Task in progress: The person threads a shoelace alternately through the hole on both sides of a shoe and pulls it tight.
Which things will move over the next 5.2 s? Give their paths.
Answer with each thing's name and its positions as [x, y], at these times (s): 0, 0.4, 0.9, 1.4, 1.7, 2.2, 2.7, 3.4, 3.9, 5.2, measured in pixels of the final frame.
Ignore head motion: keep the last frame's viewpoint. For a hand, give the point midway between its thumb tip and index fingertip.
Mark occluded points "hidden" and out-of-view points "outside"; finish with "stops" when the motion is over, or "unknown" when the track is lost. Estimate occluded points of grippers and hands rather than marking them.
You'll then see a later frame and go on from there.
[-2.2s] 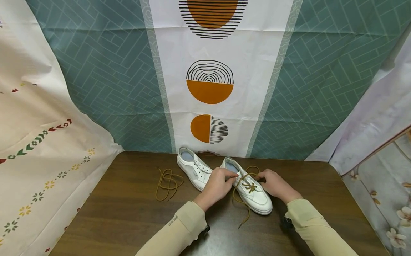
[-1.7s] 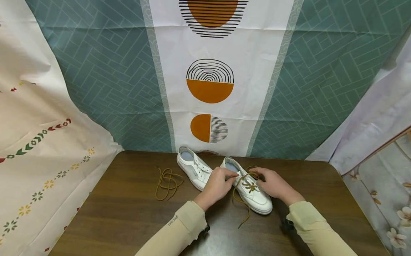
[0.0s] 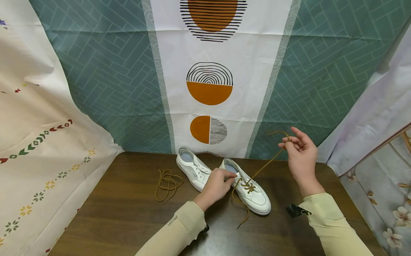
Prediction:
left hand: [235, 178] [235, 178] [243, 173] [234, 171] [237, 173] [239, 171] [242, 171] [247, 176] stops
right hand: [287, 134] [268, 151] [247, 166] [256, 164] [248, 164] [248, 170] [249, 178] [253, 184] [253, 183] [250, 181]

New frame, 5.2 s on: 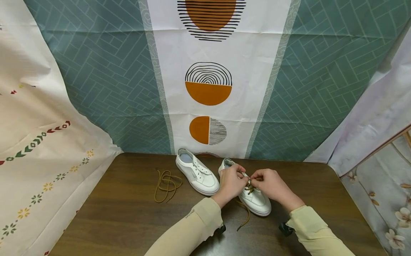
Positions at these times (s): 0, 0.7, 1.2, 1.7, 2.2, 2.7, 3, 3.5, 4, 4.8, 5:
left hand: [245, 174] [245, 175] [244, 173] [241, 177] [244, 180] [242, 174] [239, 165] [242, 172] [231, 177] [233, 161] [235, 169]

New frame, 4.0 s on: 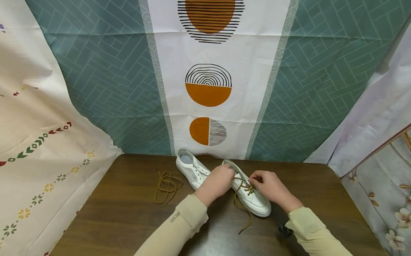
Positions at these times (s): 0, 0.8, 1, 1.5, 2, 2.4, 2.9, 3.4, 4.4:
left hand: [231, 178] [233, 162] [235, 170] [234, 177] [232, 173] [231, 172] [231, 172] [232, 165] [240, 230]

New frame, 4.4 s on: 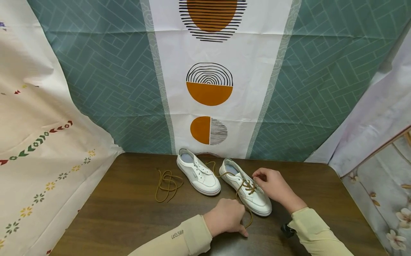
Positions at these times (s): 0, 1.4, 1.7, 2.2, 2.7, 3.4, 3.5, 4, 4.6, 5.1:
left hand: [241, 229] [227, 183] [235, 175] [241, 167] [236, 161] [243, 173] stops
right hand: [252, 178] [243, 174] [239, 176] [237, 176] [241, 172] [245, 175] [245, 175] [246, 175] [246, 174] [251, 168]

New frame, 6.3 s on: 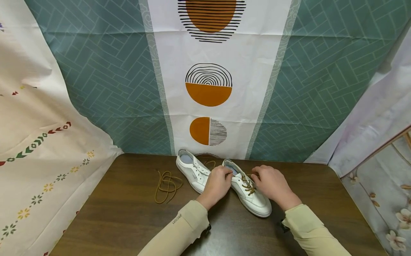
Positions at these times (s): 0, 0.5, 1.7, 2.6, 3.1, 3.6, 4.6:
left hand: [231, 174] [231, 174] [224, 172] [234, 170] [228, 173] [222, 172] [222, 170]
right hand: [250, 175] [256, 170] [260, 169] [235, 173] [245, 167] [255, 161] [261, 163]

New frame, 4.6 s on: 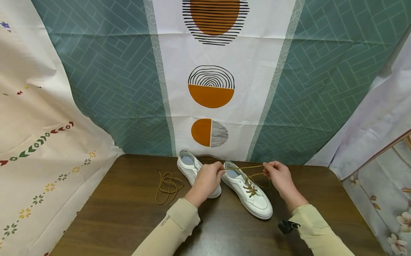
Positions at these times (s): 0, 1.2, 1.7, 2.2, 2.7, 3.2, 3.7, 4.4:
left hand: [223, 171] [237, 172] [240, 180] [238, 184] [238, 184] [236, 187] [234, 178] [234, 180]
right hand: [262, 165] [247, 169] [246, 176] [243, 179] [239, 184] stops

